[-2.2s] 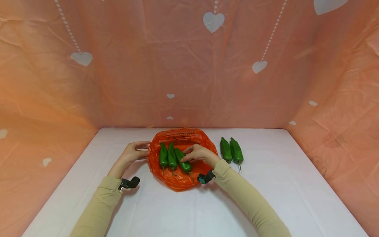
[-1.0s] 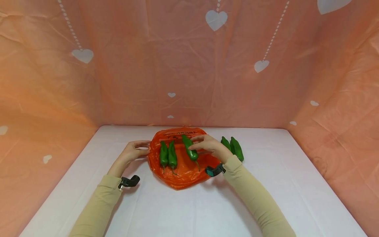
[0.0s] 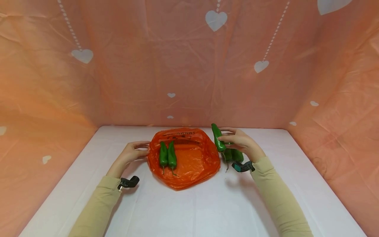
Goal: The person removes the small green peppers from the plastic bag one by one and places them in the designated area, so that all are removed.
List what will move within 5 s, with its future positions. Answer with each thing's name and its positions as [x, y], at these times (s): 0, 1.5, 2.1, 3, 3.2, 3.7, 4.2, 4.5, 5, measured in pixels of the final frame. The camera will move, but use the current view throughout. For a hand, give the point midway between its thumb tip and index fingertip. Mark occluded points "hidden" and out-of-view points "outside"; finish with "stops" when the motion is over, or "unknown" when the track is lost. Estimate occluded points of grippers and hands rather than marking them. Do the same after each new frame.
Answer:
green pepper: [219, 138] [248, 145] [248, 149] [247, 152] stops
right hand: [216, 134] [247, 141] [246, 146] [244, 148] [244, 148] [246, 147] [251, 143] [253, 137] [242, 130]

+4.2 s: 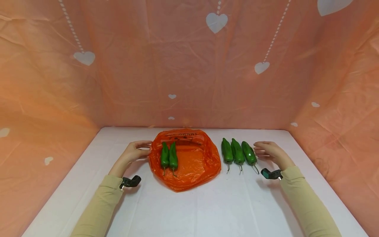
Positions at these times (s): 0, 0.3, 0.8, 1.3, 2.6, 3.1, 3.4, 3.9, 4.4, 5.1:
right hand: [252, 144] [254, 138] [244, 131] [223, 132] [187, 144] [180, 151] [177, 152] [172, 154] stops

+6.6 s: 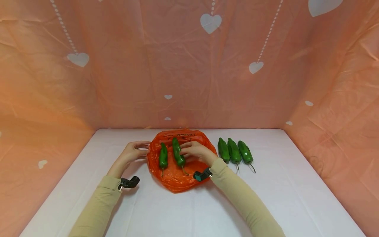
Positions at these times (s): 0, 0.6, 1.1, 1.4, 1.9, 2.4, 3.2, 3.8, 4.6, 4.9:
green pepper: [178, 153] [183, 148] [194, 141] [201, 138] [215, 138] [231, 135] [249, 138] [256, 143] [256, 150] [255, 151]
right hand: [176, 150] [182, 146] [194, 139] [200, 136] [215, 136] [231, 134] [250, 136] [256, 141] [255, 147] [255, 148]

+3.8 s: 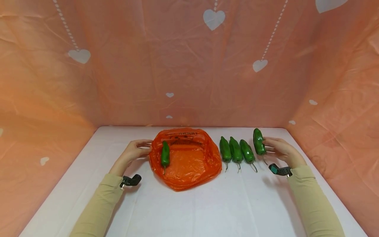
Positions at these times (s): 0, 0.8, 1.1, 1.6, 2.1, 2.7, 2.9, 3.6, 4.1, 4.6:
green pepper: [259, 142] [258, 149] [258, 150] stops
right hand: [258, 140] [258, 147] [258, 148] [257, 149] [258, 149] [259, 149] [260, 148] [266, 138] [259, 131] [243, 131]

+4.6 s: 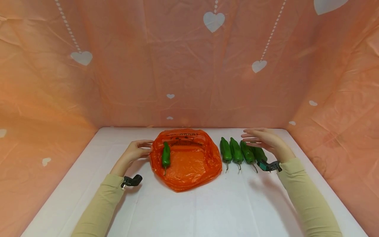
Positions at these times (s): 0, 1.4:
right hand: [244, 131] [198, 141]

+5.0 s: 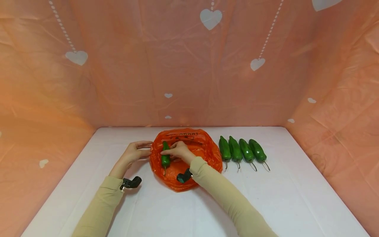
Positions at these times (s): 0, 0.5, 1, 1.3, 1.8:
green pepper: [165, 155] [167, 154] [168, 154] [170, 154] [174, 152]
right hand: [164, 152] [164, 153] [166, 153] [168, 152] [173, 149]

